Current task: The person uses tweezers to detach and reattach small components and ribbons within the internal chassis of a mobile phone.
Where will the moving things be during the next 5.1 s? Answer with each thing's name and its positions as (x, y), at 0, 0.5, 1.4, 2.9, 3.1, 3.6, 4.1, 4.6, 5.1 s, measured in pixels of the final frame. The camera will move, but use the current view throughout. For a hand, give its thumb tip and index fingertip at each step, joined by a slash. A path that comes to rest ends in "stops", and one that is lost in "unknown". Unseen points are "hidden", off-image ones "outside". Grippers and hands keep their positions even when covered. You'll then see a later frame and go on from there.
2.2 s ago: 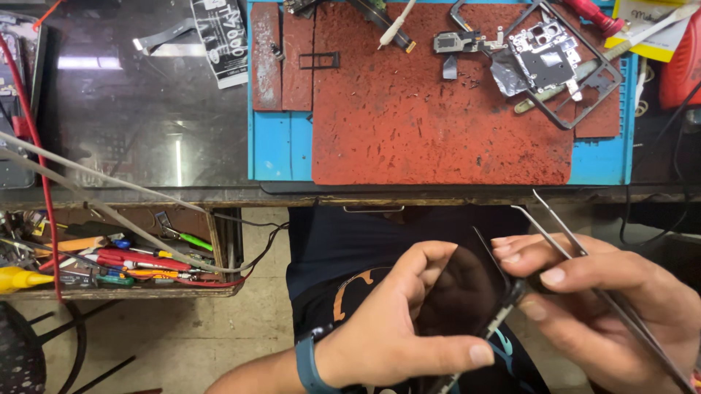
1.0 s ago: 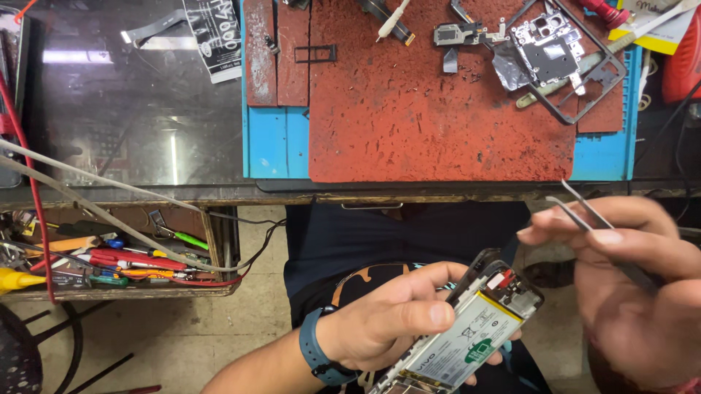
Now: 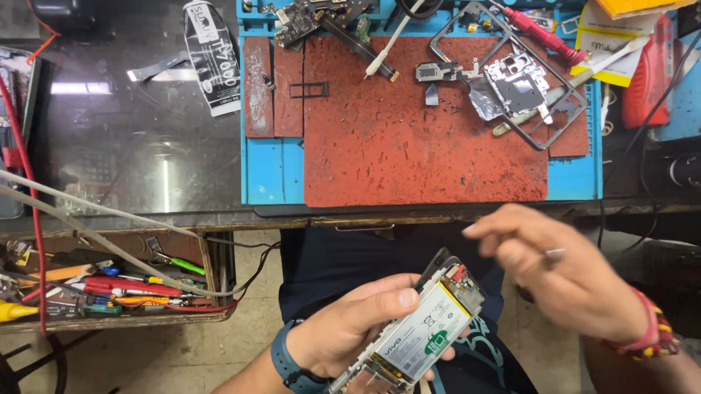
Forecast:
opened Vivo phone with loose screen: (414, 334) (392, 348) (380, 252) (341, 300) (337, 307) (339, 316) (335, 315) (336, 308) (336, 305)
curved metal tweezers: (537, 252) (501, 286) (501, 280) (580, 299) (572, 328) (518, 342) (507, 339) (498, 337) (500, 329)
left hand: (407, 291)/(451, 294) (402, 297)/(443, 301) (392, 312)/(396, 226) (271, 340)/(361, 252) (284, 344)/(360, 257) (296, 346)/(362, 263) (298, 345)/(365, 266) (301, 336)/(362, 261) (316, 335)/(368, 267)
right hand: (515, 235)/(489, 235) (471, 315)/(448, 300) (475, 272)/(458, 269) (663, 266)/(598, 288) (579, 351)/(598, 345) (501, 340)/(550, 354) (487, 356)/(524, 358) (478, 349)/(511, 355) (478, 351)/(512, 349)

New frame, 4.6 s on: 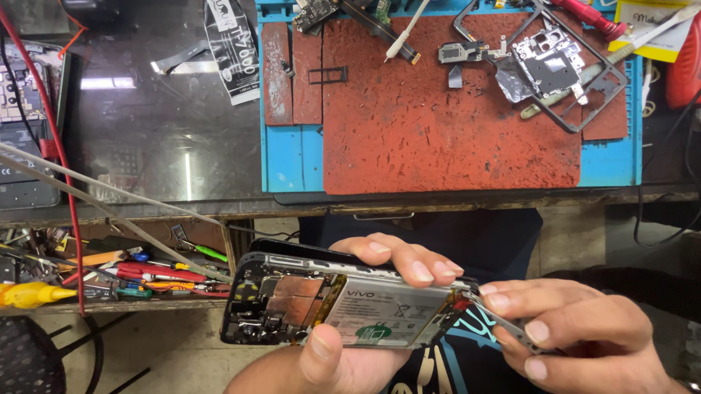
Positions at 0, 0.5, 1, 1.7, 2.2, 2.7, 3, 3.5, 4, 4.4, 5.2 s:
opened Vivo phone with loose screen: (350, 301) (351, 298) (349, 297) (349, 293) (348, 294) (353, 299) (353, 294) (350, 293) (356, 284) (362, 284) (365, 288)
curved metal tweezers: (520, 332) (523, 324) (518, 328) (516, 315) (520, 328) (520, 326) (515, 317) (527, 323) (524, 325) (521, 335) (535, 347)
left hand: (315, 329)/(378, 252) (330, 329)/(384, 258) (328, 325)/(381, 251) (341, 319)/(392, 245) (323, 323)/(381, 250) (334, 327)/(388, 255) (347, 311)/(390, 249) (346, 314)/(391, 249) (338, 301)/(387, 249) (330, 301)/(384, 238) (327, 299)/(387, 238)
right hand: (498, 343)/(535, 352) (499, 346)/(537, 346) (497, 341)/(538, 345) (500, 345)/(518, 332) (520, 356)/(541, 349) (506, 346)/(545, 344) (500, 345)/(518, 332) (507, 355)/(516, 337) (526, 350)/(536, 337) (500, 340)/(535, 347) (517, 346)/(543, 333)

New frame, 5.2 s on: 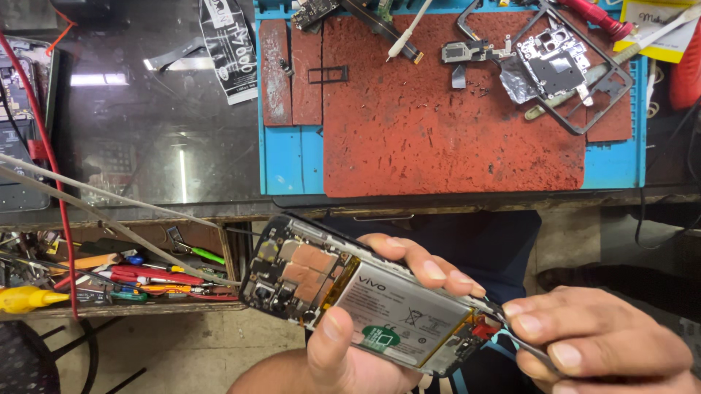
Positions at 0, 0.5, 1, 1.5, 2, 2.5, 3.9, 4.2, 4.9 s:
opened Vivo phone with loose screen: (370, 298) (361, 322) (366, 312) (383, 244) (394, 225) (389, 215) (392, 190) (390, 190) (398, 210)
curved metal tweezers: (542, 356) (547, 359) (652, 371) (572, 353) (550, 372) (534, 366) (546, 326) (591, 332) (582, 355)
left hand: (331, 309)/(392, 245) (332, 342)/(389, 270) (336, 331)/(395, 267) (373, 261)/(433, 208) (374, 231)/(372, 142) (382, 192)/(403, 136) (359, 194)/(404, 122) (370, 206)/(398, 120) (295, 273)/(415, 132)
right hand: (523, 354)/(551, 343) (530, 371)/(575, 379) (588, 328)/(594, 327) (486, 311)/(480, 262) (460, 318)/(475, 279) (441, 333)/(457, 284) (464, 280)/(480, 241) (485, 306)/(490, 258) (490, 329)/(534, 300)

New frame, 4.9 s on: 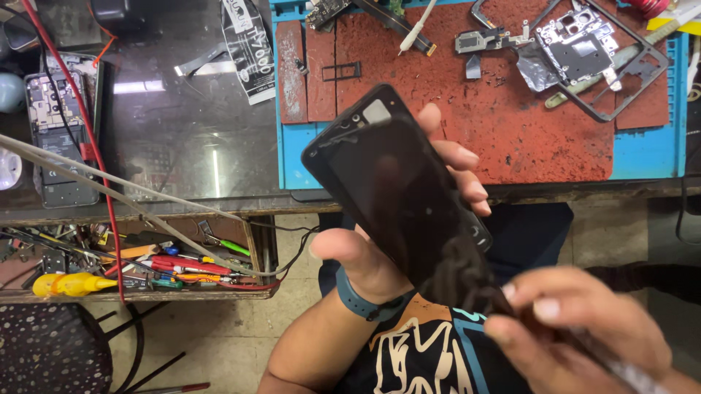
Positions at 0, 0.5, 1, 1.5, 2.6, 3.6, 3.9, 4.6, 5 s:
opened Vivo phone with loose screen: (405, 202) (411, 183) (402, 188) (417, 160) (437, 114) (432, 114) (434, 113) (440, 116) (440, 119)
curved metal tweezers: (597, 352) (610, 201) (608, 237) (607, 281) (601, 170) (615, 149) (643, 142) (620, 149) (619, 160)
left hand: (301, 261)/(421, 125) (324, 184)/(425, 133) (349, 162)/(418, 125) (421, 180)/(374, 131) (529, 100)/(515, 72) (506, 99)/(499, 79) (513, 101)/(504, 71) (523, 103)/(516, 86) (525, 99)/(514, 97)
right hand: (501, 324)/(546, 295) (510, 227)/(524, 206) (500, 231)/(511, 213) (500, 229)/(510, 200) (539, 118)/(551, 88) (588, 144)/(578, 131) (636, 146)/(640, 141) (578, 153)/(627, 134) (581, 157)/(624, 142)

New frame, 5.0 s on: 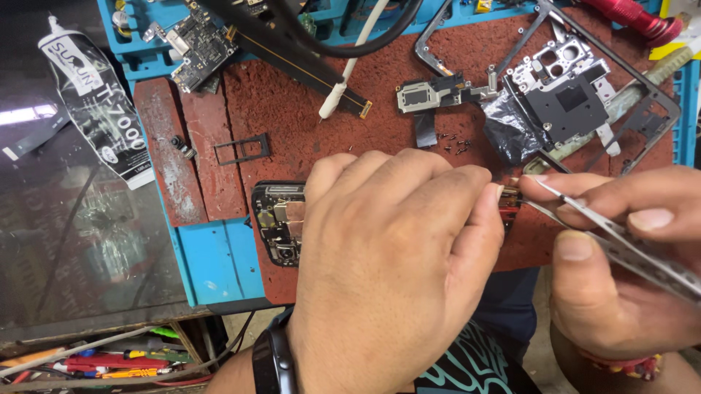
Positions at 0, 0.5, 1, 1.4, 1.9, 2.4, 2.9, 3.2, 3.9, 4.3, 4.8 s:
opened Vivo phone with loose screen: (383, 221) (384, 229) (382, 240) (378, 240) (378, 248) (384, 244) (377, 240) (374, 237) (376, 236) stops
curved metal tweezers: (619, 239) (612, 275) (628, 270) (597, 310) (621, 249) (634, 267) (631, 294) (617, 304) (633, 248) (633, 254) (630, 274)
left hand: (502, 201)/(485, 190) (491, 221)/(490, 178) (477, 243)/(492, 181) (465, 239)/(482, 171) (458, 258)/(493, 188) (486, 279)/(489, 256) (472, 266)/(488, 236) (474, 275)/(489, 232) (474, 271)/(490, 228) (477, 270)/(499, 232) (523, 252)/(495, 229)
right hand: (570, 227)/(626, 212) (548, 234)/(622, 232) (560, 237)/(608, 241) (533, 241)/(586, 242) (567, 231)/(601, 244) (575, 239)/(608, 256) (553, 251)/(598, 250) (545, 236)/(578, 240) (582, 227)/(605, 230) (575, 232)/(603, 245) (563, 242)/(600, 247)

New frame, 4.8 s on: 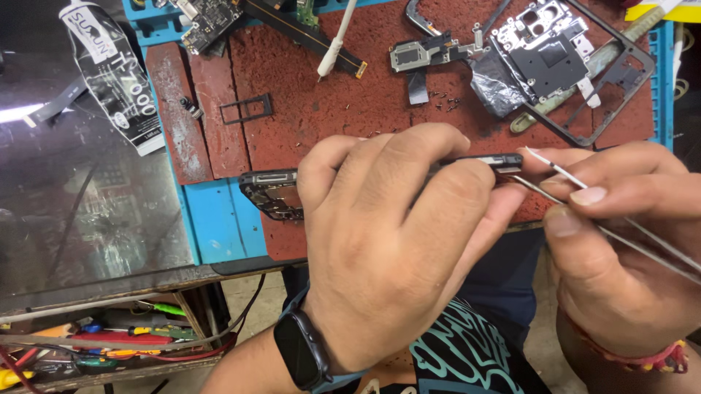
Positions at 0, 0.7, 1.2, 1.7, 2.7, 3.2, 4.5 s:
opened Vivo phone with loose screen: (380, 184) (386, 182) (386, 183) (384, 185) (388, 191) (390, 194) (389, 197)
curved metal tweezers: (619, 222) (616, 240) (605, 252) (608, 235) (611, 229) (615, 233) (626, 258)
left hand: (514, 196)/(486, 170) (510, 189)/(486, 162) (506, 190)/(487, 176) (502, 194)/(486, 185) (511, 212)/(500, 185) (511, 215)/(502, 188) (508, 213)/(493, 188)
right hand: (555, 199)/(590, 199) (544, 202)/(572, 201) (526, 216)/(558, 216) (536, 212)/(568, 205) (560, 223)/(588, 222) (558, 220)/(584, 223) (554, 242)/(587, 234)

